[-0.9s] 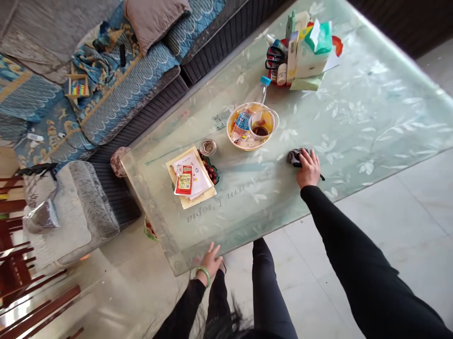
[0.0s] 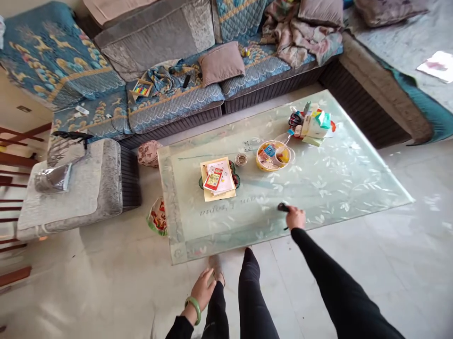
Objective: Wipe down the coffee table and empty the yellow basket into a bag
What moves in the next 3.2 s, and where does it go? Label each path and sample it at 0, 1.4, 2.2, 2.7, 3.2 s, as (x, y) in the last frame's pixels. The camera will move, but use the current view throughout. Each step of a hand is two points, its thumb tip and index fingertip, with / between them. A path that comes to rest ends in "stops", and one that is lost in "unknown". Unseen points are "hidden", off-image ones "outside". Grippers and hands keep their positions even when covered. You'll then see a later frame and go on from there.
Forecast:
dark cleaning cloth: (285, 209) outside outside outside outside
left hand: (214, 282)/(214, 269) outside outside outside outside
right hand: (288, 213)/(283, 209) outside outside unknown

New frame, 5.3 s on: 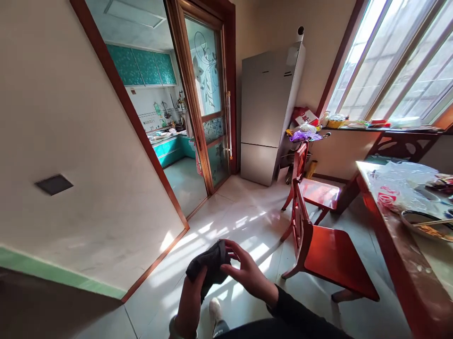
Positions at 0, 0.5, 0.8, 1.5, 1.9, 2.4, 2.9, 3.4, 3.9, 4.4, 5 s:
dark cleaning cloth: (210, 264) (211, 182) (205, 167) (188, 152) (184, 148) (186, 144) (188, 136) (195, 132) (206, 134) stops
left hand: (208, 265)/(210, 262) (209, 176)/(211, 180) (202, 164)/(203, 169) (187, 152)/(187, 152) (182, 149)/(183, 147) (186, 144)/(187, 144) (187, 136)/(187, 136) (196, 130)/(195, 132) (208, 132)/(207, 132) (207, 131)/(207, 130) (207, 130)/(209, 127)
right hand: (222, 265)/(220, 242) (213, 175)/(215, 180) (206, 162)/(208, 164) (188, 148)/(189, 150) (184, 144)/(185, 148) (186, 141)/(187, 144) (195, 131)/(200, 131) (202, 134)/(204, 135) (206, 132)/(209, 132) (214, 133)/(217, 134) (203, 113)/(206, 115)

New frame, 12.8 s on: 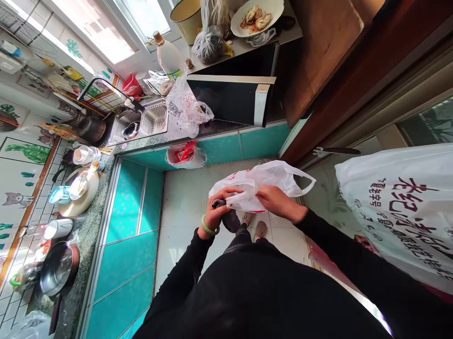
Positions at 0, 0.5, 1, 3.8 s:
dark cleaning cloth: (229, 218) (234, 216) (245, 196) (335, 205)
white plastic bag with pink and blue print: (258, 186) (275, 218) (284, 214) (364, 242)
left hand: (233, 207)/(231, 208) (241, 205)/(238, 206) (250, 179)/(250, 180) (371, 215)/(380, 187)

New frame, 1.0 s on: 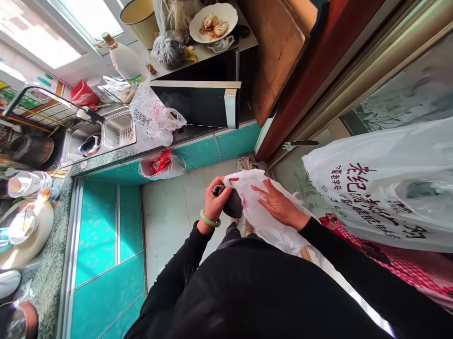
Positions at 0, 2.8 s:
dark cleaning cloth: (231, 202) (309, 196)
white plastic bag with pink and blue print: (269, 212) (336, 225)
left hand: (233, 184)/(233, 185) (337, 200)/(339, 175)

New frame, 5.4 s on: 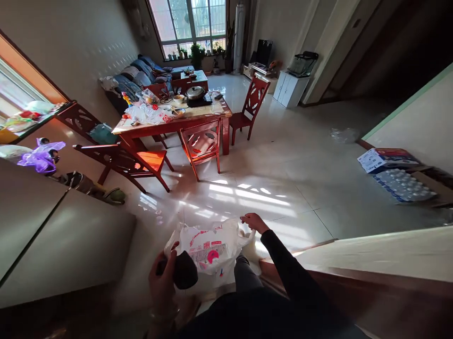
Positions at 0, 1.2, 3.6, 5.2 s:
dark cleaning cloth: (183, 270) (273, 110) (240, 56) hidden
white plastic bag with pink and blue print: (210, 250) (299, 104) (245, 56) (210, 55)
left hand: (177, 248)/(174, 249) (280, 102)/(277, 110) (239, 53)/(237, 56) unknown
right hand: (240, 216)/(245, 225) (318, 96)/(322, 100) (249, 54)/(249, 57) (212, 51)/(212, 53)

